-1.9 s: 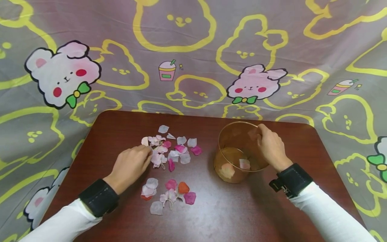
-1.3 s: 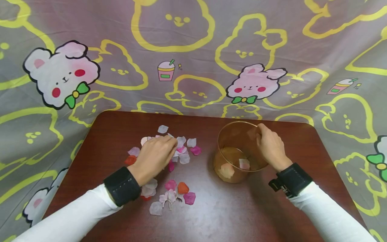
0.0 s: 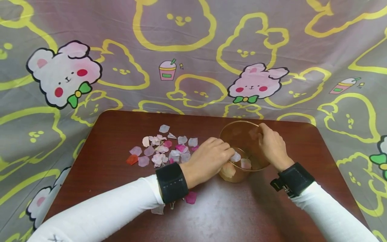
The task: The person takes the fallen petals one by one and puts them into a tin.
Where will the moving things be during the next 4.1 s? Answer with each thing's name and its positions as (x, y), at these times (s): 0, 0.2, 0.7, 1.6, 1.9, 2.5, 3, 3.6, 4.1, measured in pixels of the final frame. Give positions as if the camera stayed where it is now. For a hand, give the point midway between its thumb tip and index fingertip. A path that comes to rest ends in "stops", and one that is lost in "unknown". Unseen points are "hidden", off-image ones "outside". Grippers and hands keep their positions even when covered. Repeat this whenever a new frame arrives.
pale lavender-white petal: (235, 157) (237, 153) (231, 157) (221, 162) stops
red-orange petal: (132, 159) (132, 159) (132, 159) hidden hidden (133, 160) (129, 155) (139, 142) (165, 135)
left hand: (218, 155) (220, 156) (218, 150) (151, 140) (132, 145) (127, 160) (122, 154) (131, 143) (156, 135)

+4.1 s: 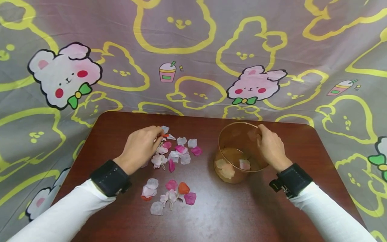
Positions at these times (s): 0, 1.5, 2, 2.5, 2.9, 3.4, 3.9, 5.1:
red-orange petal: (165, 136) (242, 164) (230, 175) stops
lilac petal: (134, 153) (134, 153) (134, 153) (134, 153) (134, 153) (134, 153) (133, 155) (145, 143)
left hand: (156, 136) (227, 163) (228, 159) (195, 141) (156, 142) (128, 148) (128, 153) (141, 141)

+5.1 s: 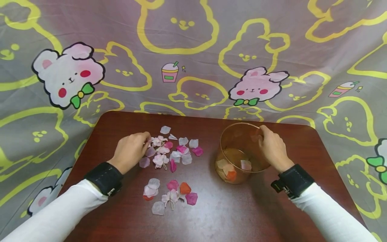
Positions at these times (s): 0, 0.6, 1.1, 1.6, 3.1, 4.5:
lilac petal: (148, 143) (192, 138) (226, 143) (243, 159) (234, 177) (234, 177)
left hand: (143, 141) (183, 139) (215, 142) (230, 157) (173, 128) (137, 160)

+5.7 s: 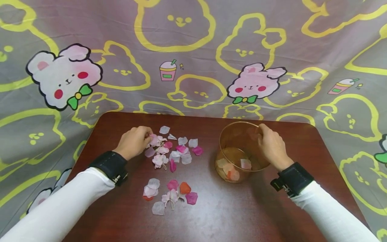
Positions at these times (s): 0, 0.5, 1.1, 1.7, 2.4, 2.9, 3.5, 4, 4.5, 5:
lilac petal: (153, 137) (186, 129) (229, 141) (229, 153) (228, 168) stops
cream petal: (146, 142) (146, 142) (146, 142) (146, 142) (146, 142) (146, 142) (146, 142) (147, 141) (144, 136) (152, 125)
left hand: (146, 137) (178, 128) (218, 139) (229, 159) (209, 140) (166, 126) (141, 136) (140, 142) (136, 137) (145, 129)

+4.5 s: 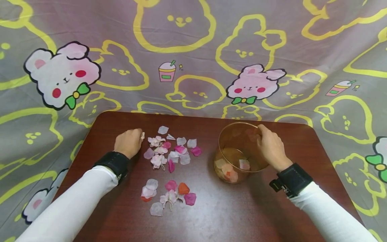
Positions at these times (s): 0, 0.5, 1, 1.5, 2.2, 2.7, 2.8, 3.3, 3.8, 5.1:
cream petal: (143, 136) (151, 125) (181, 124) (220, 139) (245, 158) (242, 175) stops
left hand: (135, 137) (144, 129) (172, 128) (208, 142) (230, 158) (231, 161) (230, 159) (206, 146) (165, 149) (144, 178)

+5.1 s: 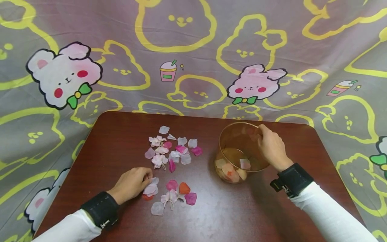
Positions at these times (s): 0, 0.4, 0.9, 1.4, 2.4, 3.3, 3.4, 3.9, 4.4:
white petal: (154, 181) (155, 177) (162, 162) (178, 154) (219, 141) (240, 163) (241, 163) (233, 162) (233, 162)
left hand: (145, 178) (147, 174) (153, 165) (169, 154) (208, 138) (227, 159) (227, 159) (220, 150) (184, 154)

